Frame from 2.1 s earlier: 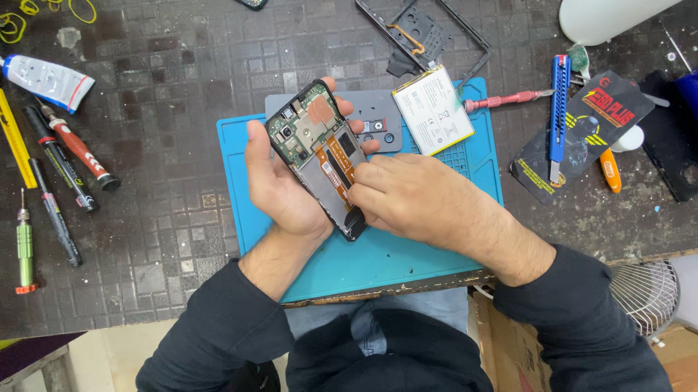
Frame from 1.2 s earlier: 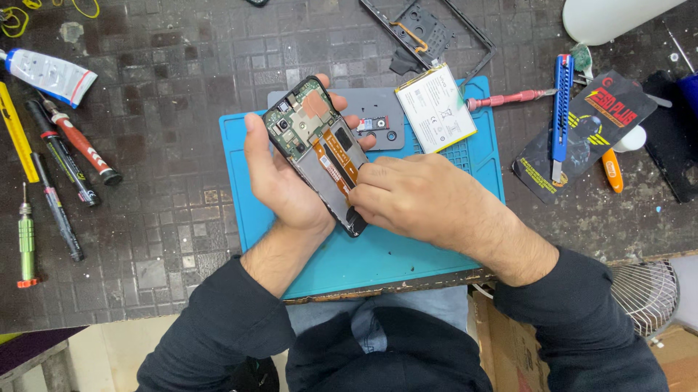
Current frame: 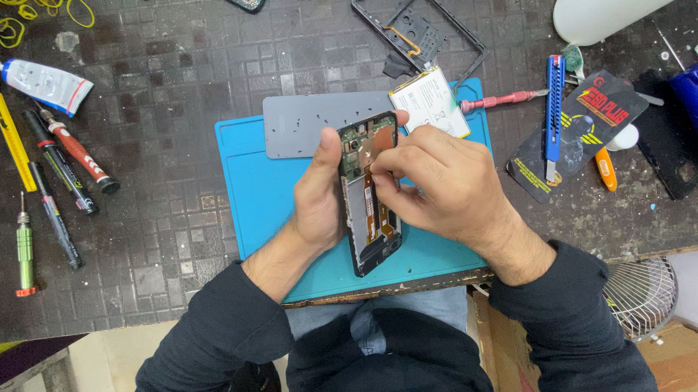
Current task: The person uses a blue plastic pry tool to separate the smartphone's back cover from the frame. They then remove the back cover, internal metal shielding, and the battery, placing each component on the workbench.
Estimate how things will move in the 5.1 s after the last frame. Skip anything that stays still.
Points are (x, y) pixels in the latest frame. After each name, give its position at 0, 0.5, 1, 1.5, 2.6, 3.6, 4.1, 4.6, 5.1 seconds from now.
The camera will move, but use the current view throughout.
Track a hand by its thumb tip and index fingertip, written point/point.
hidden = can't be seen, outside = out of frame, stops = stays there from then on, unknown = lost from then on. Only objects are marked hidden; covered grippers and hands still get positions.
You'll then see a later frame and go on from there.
phone midframe with circuit board: (370, 194) (374, 196) (383, 199) (343, 157) (343, 147) (349, 139) (398, 90) (491, 58) (448, 68)
yellow-backed display panel with flex cable: hidden hidden hidden hidden hidden (327, 168) (334, 153) (343, 159) (351, 164)
left hand: (322, 130)/(396, 121) (327, 134)/(397, 119) (344, 145)/(405, 125) (268, 115)/(325, 78) (255, 112)/(308, 75) (319, 164)/(320, 71) (308, 139)/(347, 97) (319, 109)/(347, 88) (338, 122)/(360, 96)
right hand: (377, 175)/(381, 164) (380, 177)/(388, 166) (385, 193)/(398, 175) (426, 190)/(418, 168) (401, 220)/(388, 184) (405, 208)/(405, 171) (443, 124)/(455, 112) (533, 59)/(528, 57) (477, 76)/(485, 64)

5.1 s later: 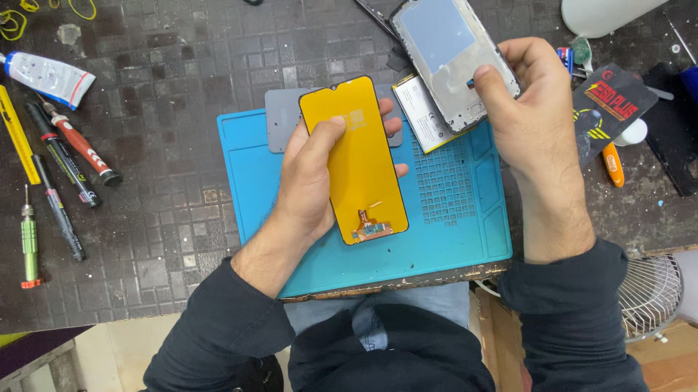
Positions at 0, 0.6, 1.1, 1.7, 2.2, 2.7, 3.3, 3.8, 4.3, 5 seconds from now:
yellow-backed display panel with flex cable: (353, 160) (376, 166) (429, 115) (406, 122) (408, 141) (422, 154) (417, 172) (415, 175) (413, 180) (414, 183)
left hand: (340, 117)/(362, 90) (354, 127)/(385, 118) (359, 166)/(410, 138) (371, 145)/(372, 127) (356, 139)/(375, 138) (339, 155)/(373, 147) (328, 181)/(371, 150) (309, 177)/(373, 161) (305, 172)/(368, 152) (304, 175)/(370, 157)
right hand: (483, 69)/(491, 56) (474, 68)/(495, 65) (476, 80)/(463, 78) (451, 123)/(459, 97) (438, 137)/(435, 115) (461, 155)/(456, 130) (459, 177)/(467, 176) (461, 175)/(457, 171) (458, 183)/(456, 180) (462, 181)/(441, 156)

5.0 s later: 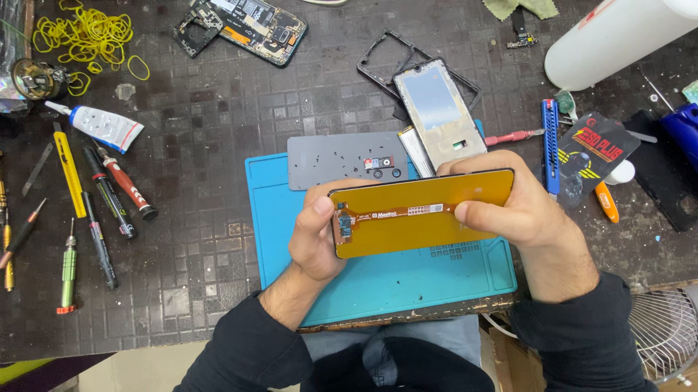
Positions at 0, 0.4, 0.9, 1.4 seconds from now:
right hand: (463, 211)/(444, 190) (463, 212)/(443, 184) (454, 217)/(437, 194) (461, 222)/(442, 204)

